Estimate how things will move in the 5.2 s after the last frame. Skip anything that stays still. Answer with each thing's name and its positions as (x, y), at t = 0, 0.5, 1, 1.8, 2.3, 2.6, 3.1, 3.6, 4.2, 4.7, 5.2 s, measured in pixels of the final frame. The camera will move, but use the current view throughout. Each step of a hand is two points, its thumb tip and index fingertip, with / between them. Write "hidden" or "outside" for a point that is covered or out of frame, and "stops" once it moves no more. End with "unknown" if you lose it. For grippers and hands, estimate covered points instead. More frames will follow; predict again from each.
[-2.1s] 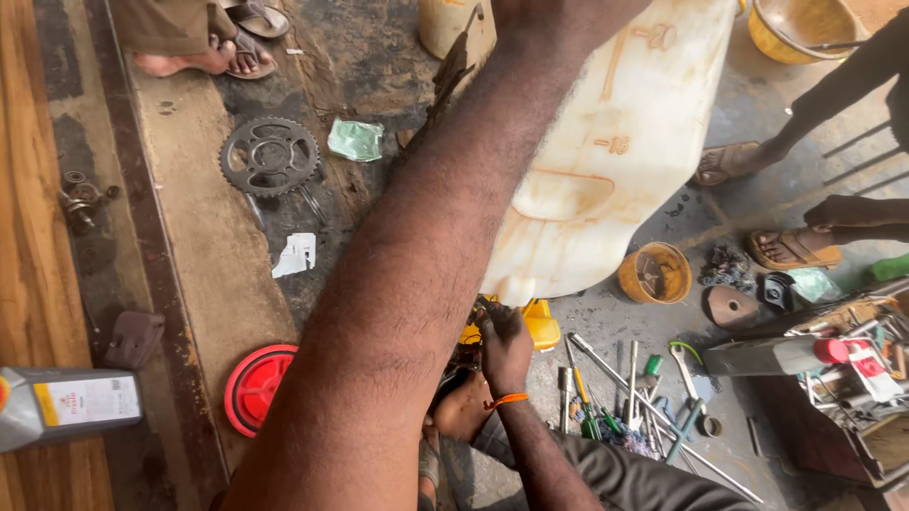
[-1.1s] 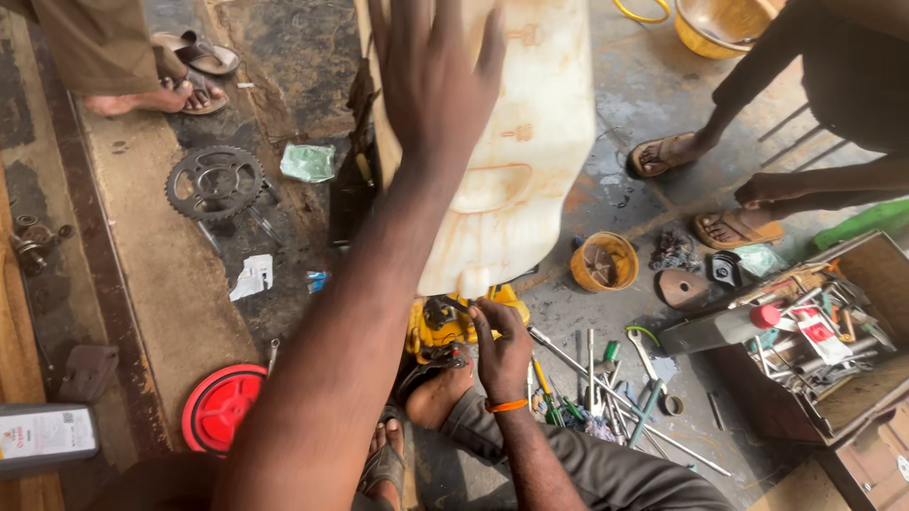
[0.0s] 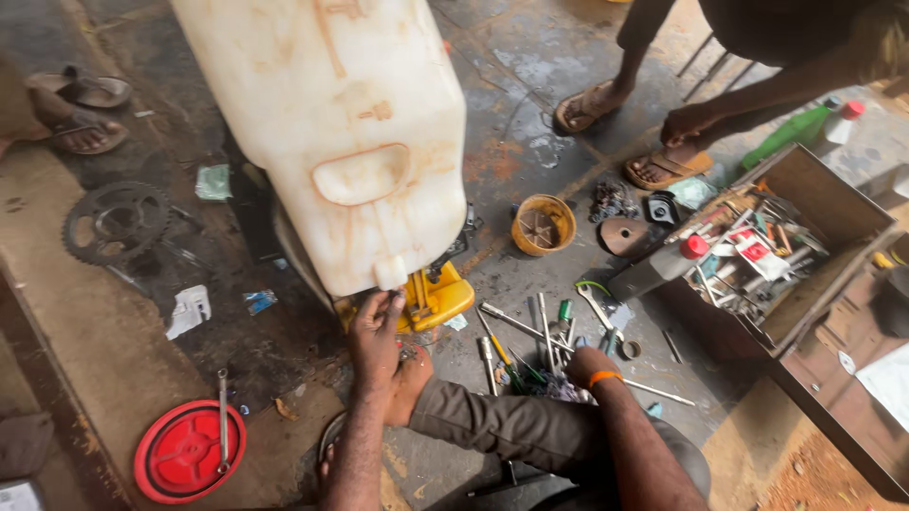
red-handled pliers: hidden hidden hidden (569, 353) (518, 333) (448, 290) (439, 283) (445, 287) (447, 282) (447, 279) (530, 357)
right hand: (560, 362)/(569, 360) (541, 385)/(556, 375) (530, 396)/(544, 370) (571, 333)/(579, 349) (521, 335)/(517, 330) (476, 307)/(474, 286) (472, 295)/(467, 274) (476, 301)/(480, 278) (481, 295)/(486, 274) (480, 298)/(478, 274) (533, 374)/(541, 353)

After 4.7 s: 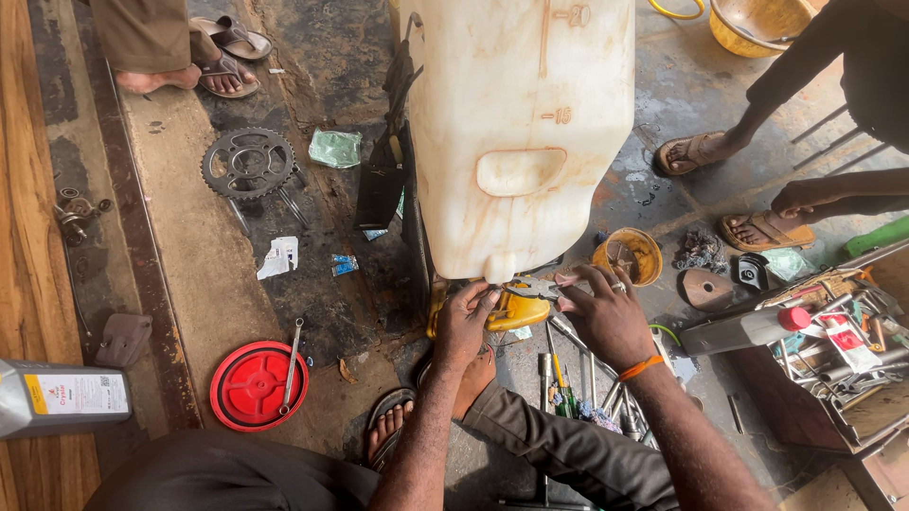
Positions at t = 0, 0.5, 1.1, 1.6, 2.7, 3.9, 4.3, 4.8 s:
red-handled pliers: (544, 288) (591, 385) (605, 402) stops
thin electrical wires in black sleeve: (497, 287) (491, 291) (476, 295) (476, 295) (478, 299) (490, 312) (494, 309) (506, 301)
left hand: (496, 294)/(495, 287) (499, 294)/(488, 289) (413, 260)/(416, 271) (493, 183)/(396, 148) (483, 330)/(471, 311) (490, 322)/(482, 310) (497, 321)/(489, 308) (512, 315)/(503, 308)
right hand: (563, 315)/(565, 291) (582, 403)/(593, 385) (534, 433)/(546, 421) (510, 356)/(515, 346) (529, 319)/(528, 310) (506, 291)/(504, 280) (508, 291)/(500, 281) (507, 288)/(497, 287)

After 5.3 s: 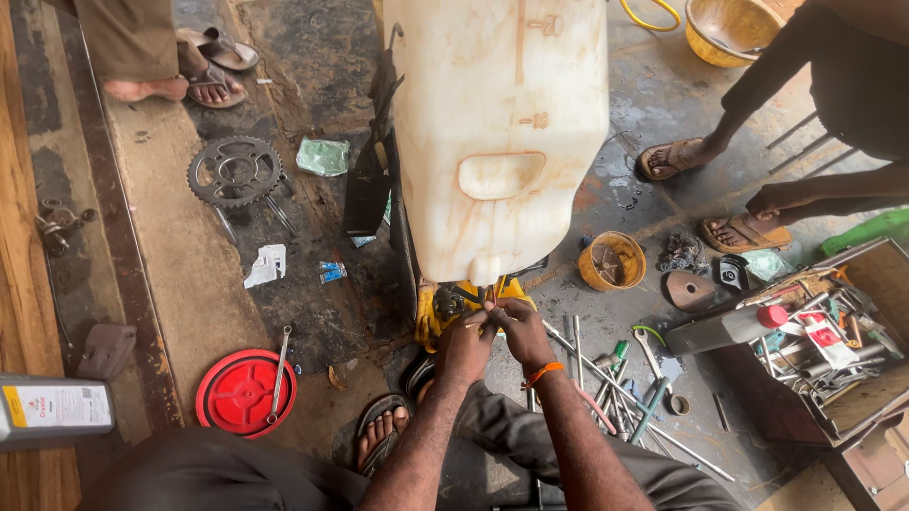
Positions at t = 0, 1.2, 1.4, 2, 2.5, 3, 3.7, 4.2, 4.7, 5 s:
thin electrical wires in black sleeve: (487, 305) (496, 313) (493, 314) (486, 316) (487, 317) (487, 317) (488, 318) (489, 319) stops
left hand: (499, 318)/(495, 312) (488, 325)/(483, 323) (488, 330)/(482, 326) (472, 318)/(474, 309) (478, 320)/(476, 321) (478, 318)/(477, 320) (481, 321)/(480, 323) (481, 322)/(479, 323) stops
right hand: (492, 306)/(490, 312) (513, 311)/(513, 304) (509, 316)/(513, 313) (505, 316)/(499, 317) (507, 313)/(502, 313) (505, 314)/(501, 314) (500, 314)/(496, 317) (499, 312)/(496, 324) (489, 318)/(486, 335) (493, 318)/(488, 334)

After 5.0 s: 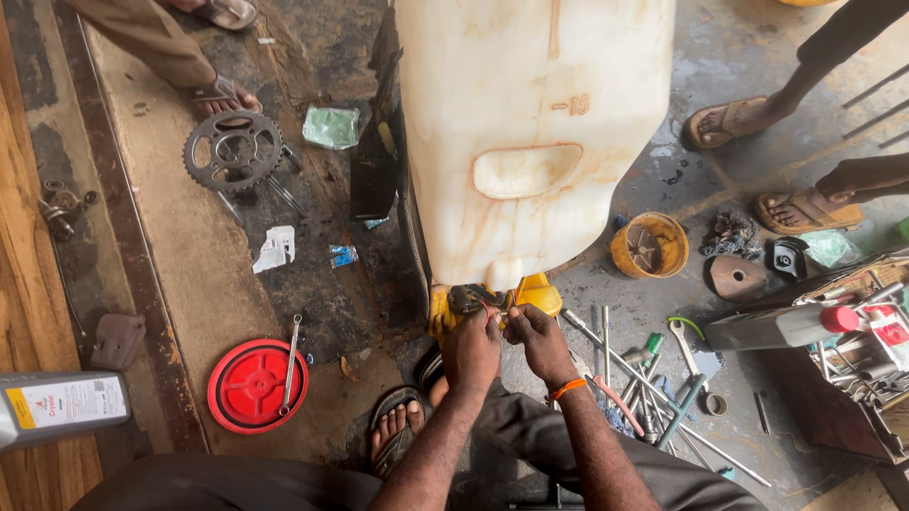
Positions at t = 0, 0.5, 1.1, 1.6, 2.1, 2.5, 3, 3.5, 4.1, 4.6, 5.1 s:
left hand: (496, 319)/(492, 312) (513, 333)/(505, 329) (513, 346)/(505, 346) (510, 346)/(503, 346) (500, 341)/(497, 331) (489, 338)/(490, 326) (489, 338)/(489, 333) (488, 338)/(487, 336) (494, 329)/(490, 323) (490, 330)/(489, 331) (488, 330)/(486, 334)

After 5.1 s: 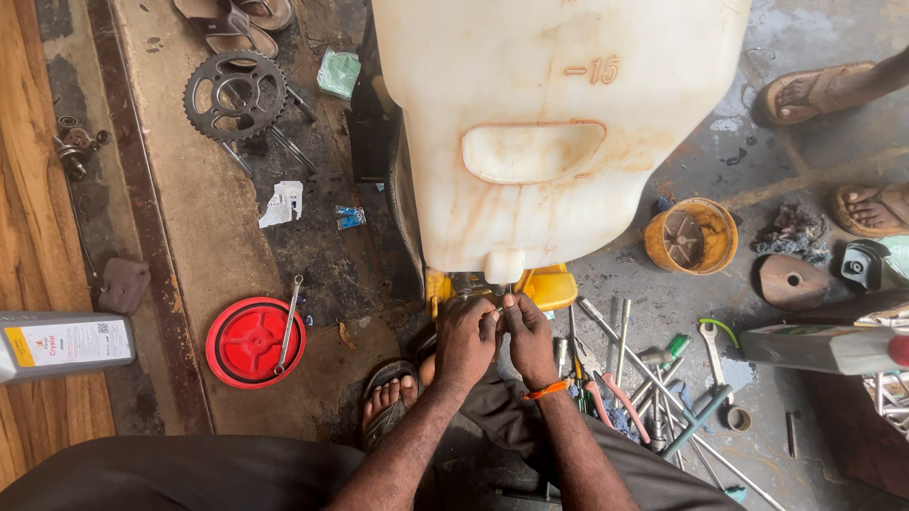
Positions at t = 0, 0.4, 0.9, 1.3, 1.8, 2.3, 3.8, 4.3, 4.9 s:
roll of black tape: (737, 419) (737, 419) (737, 419) (737, 419) (737, 419) hidden (509, 341) stops
thin electrical wires in black sleeve: (501, 301) (509, 301) (499, 285) (513, 302) (481, 296) (483, 302) (507, 317) (510, 317) (504, 302)
left hand: (492, 314)/(489, 318) (499, 323)/(488, 310) (485, 312)/(474, 279) (507, 306)/(500, 306) (481, 302)/(476, 293) (486, 308)/(477, 305) (504, 330)/(498, 321) (505, 338)/(495, 329) (497, 317)/(491, 314)
right hand: (509, 299)/(500, 315) (547, 310)/(539, 320) (510, 304)/(504, 281) (540, 318)/(533, 299) (536, 451)/(557, 409) (724, 399)/(731, 396) (505, 342)/(507, 338) (507, 346)/(517, 341) (517, 339)/(513, 338)

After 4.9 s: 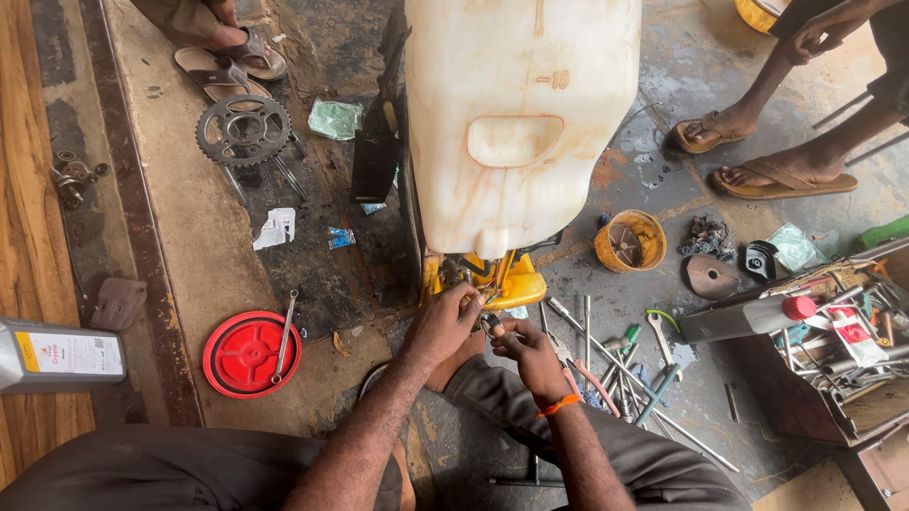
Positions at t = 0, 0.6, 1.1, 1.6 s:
roll of black tape: (493, 326) (489, 322) (495, 320) (485, 293)
right hand: (500, 329)/(495, 332) (493, 321)/(484, 325) (510, 315)/(500, 320) (487, 291)/(493, 291)

